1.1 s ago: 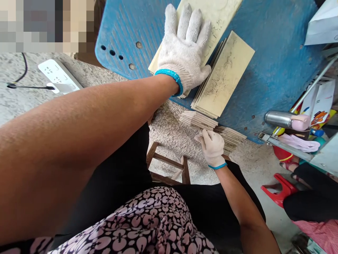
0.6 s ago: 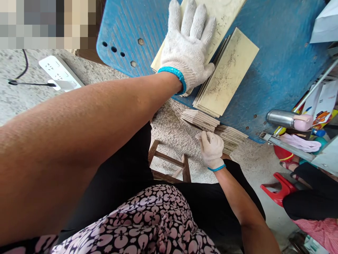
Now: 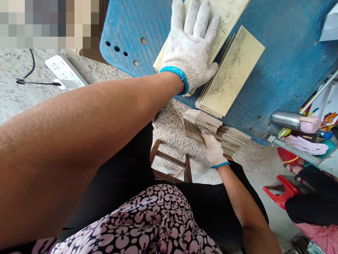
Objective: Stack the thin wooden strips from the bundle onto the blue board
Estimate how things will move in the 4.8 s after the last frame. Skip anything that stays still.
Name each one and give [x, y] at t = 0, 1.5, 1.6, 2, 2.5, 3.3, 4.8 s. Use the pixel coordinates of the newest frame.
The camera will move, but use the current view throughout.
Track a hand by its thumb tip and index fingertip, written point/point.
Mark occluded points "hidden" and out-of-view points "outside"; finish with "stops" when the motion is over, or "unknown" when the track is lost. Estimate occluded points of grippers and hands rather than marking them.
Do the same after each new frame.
thin pale wooden strip: [195, 133] hidden hidden hidden [232, 72] stops
left hand: [215, 67]/[219, 17] [219, 66]/[225, 14] [220, 64]/[224, 16] [221, 64]/[224, 15] [217, 68]/[227, 10] [216, 69]/[231, 8] [217, 66]/[218, 17]

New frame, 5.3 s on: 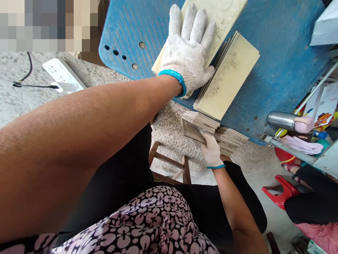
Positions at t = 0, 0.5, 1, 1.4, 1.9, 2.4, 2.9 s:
thin pale wooden strip: [195, 132] [192, 130] [204, 130] [245, 91] [232, 77] [230, 78] [229, 76]
right hand: [204, 143]/[201, 134] [194, 138]/[193, 135] [221, 127]/[219, 127] [281, 70]/[273, 77] [273, 45]/[255, 59] [261, 49]/[250, 65] [260, 60]/[254, 70]

